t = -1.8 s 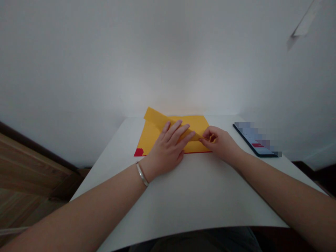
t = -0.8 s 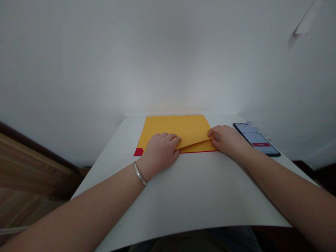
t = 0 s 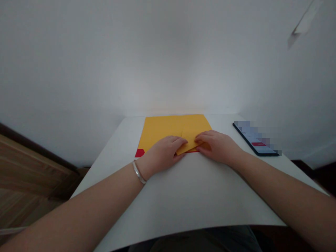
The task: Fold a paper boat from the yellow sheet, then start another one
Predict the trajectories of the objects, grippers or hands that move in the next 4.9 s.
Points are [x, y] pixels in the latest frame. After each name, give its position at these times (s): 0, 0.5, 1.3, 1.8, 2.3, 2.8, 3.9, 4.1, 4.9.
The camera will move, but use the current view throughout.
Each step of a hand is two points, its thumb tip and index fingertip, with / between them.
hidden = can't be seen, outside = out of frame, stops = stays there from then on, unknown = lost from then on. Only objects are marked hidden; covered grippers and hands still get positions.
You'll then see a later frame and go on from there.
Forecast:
left hand: [184, 152]/[187, 144] [180, 150]/[186, 145] [187, 156]/[187, 155] [188, 160]/[191, 156] [185, 155]/[185, 152] [186, 153]/[184, 149] [184, 149]/[186, 148] [182, 147]/[184, 146] [184, 149]/[187, 148]
right hand: [198, 146]/[196, 144] [196, 148]/[195, 148] [198, 153]/[190, 149] [198, 149]/[190, 148] [196, 148]/[191, 146] [195, 151]/[192, 151] [196, 156]/[192, 147] [198, 154]/[192, 143] [192, 151]/[192, 152]

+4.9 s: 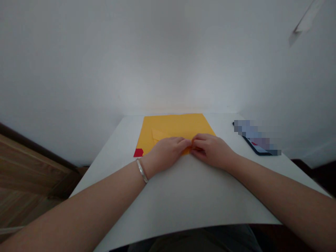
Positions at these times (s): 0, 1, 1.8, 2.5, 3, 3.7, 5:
left hand: [185, 148]/[187, 147] [186, 151]/[188, 149] [186, 150]/[188, 147] [188, 153]/[190, 151] [188, 151]/[185, 153] [186, 152]/[191, 149] [183, 145]/[189, 134]
right hand: [193, 150]/[192, 151] [196, 149]/[194, 148] [194, 148]/[188, 145] [199, 151]/[194, 150] [204, 145]/[203, 148] [202, 146]/[202, 149] [195, 145]/[195, 143]

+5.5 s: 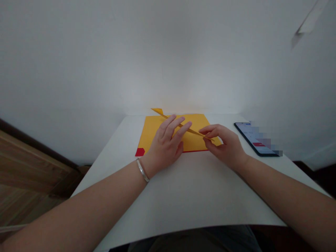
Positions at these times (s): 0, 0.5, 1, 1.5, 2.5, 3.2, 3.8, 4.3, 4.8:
folded yellow paper: [186, 129] [189, 139] [192, 141] [195, 139] stops
left hand: [180, 141]/[191, 125] [183, 146]/[187, 145] [185, 150]/[188, 149] [189, 158]/[193, 150] [189, 160]/[193, 148] [192, 162]/[194, 147] [188, 158]/[194, 148] [189, 159]/[192, 151] [187, 160]/[193, 149]
right hand: [206, 140]/[209, 141] [200, 153]/[197, 153] [193, 159]/[194, 159] [193, 156]/[194, 157] [195, 154]/[201, 150] [188, 156]/[197, 150] [199, 153]/[197, 153] [197, 163]/[191, 163] [201, 159]/[198, 161]

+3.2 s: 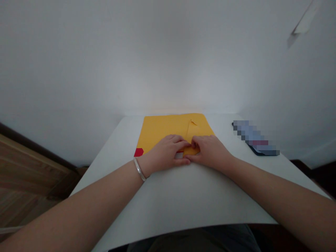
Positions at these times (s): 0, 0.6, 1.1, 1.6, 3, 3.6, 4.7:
left hand: [190, 162]/[191, 147] [186, 158]/[192, 147] [187, 159]/[190, 151] [184, 159]/[191, 148] [183, 154]/[184, 138] [183, 152]/[183, 133] [191, 149]/[188, 124]
right hand: [185, 155]/[195, 149] [197, 153]/[195, 152] [194, 162]/[189, 163] [199, 158]/[196, 161] [202, 139]/[202, 127] [203, 138]/[196, 126] [189, 141]/[186, 126]

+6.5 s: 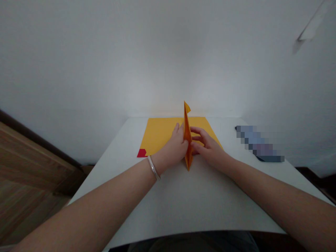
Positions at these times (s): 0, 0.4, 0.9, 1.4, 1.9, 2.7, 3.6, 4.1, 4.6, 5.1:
folded yellow paper: [187, 137] [193, 138] [195, 141] [193, 145] [193, 149] [193, 150] [195, 146] [196, 144] [196, 144] [193, 145]
left hand: [187, 142]/[194, 129] [188, 145]/[195, 125] [185, 144]/[192, 141] [180, 143]/[185, 140] [177, 146]/[189, 136] [181, 152]/[189, 140] [178, 138]/[184, 135] [177, 138]/[184, 136] [177, 144]/[186, 141] [177, 144]/[186, 140]
right hand: [189, 143]/[188, 130] [196, 140]/[192, 124] [201, 141]/[195, 129] [203, 143]/[197, 137] [206, 147]/[195, 139] [203, 152]/[191, 143] [210, 144]/[203, 140] [213, 146]/[213, 144] [214, 146]/[211, 145] [207, 151]/[203, 153]

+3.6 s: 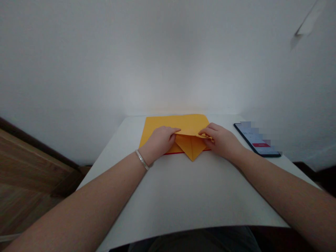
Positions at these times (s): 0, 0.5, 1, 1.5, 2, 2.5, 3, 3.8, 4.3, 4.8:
left hand: [174, 134]/[180, 131] [173, 134]/[180, 131] [173, 140]/[182, 137] [174, 140]/[182, 136] [174, 142]/[181, 137] [173, 141]/[182, 134] [172, 142]/[180, 135] [188, 153]/[188, 138] stops
right hand: [206, 139]/[200, 135] [210, 141]/[210, 140] [211, 141]/[208, 140] [203, 146]/[200, 148] [203, 146]/[195, 147] [200, 151]/[186, 150] [198, 170]/[183, 155] [198, 147]/[192, 144] [204, 143]/[204, 147] [198, 142]/[192, 139]

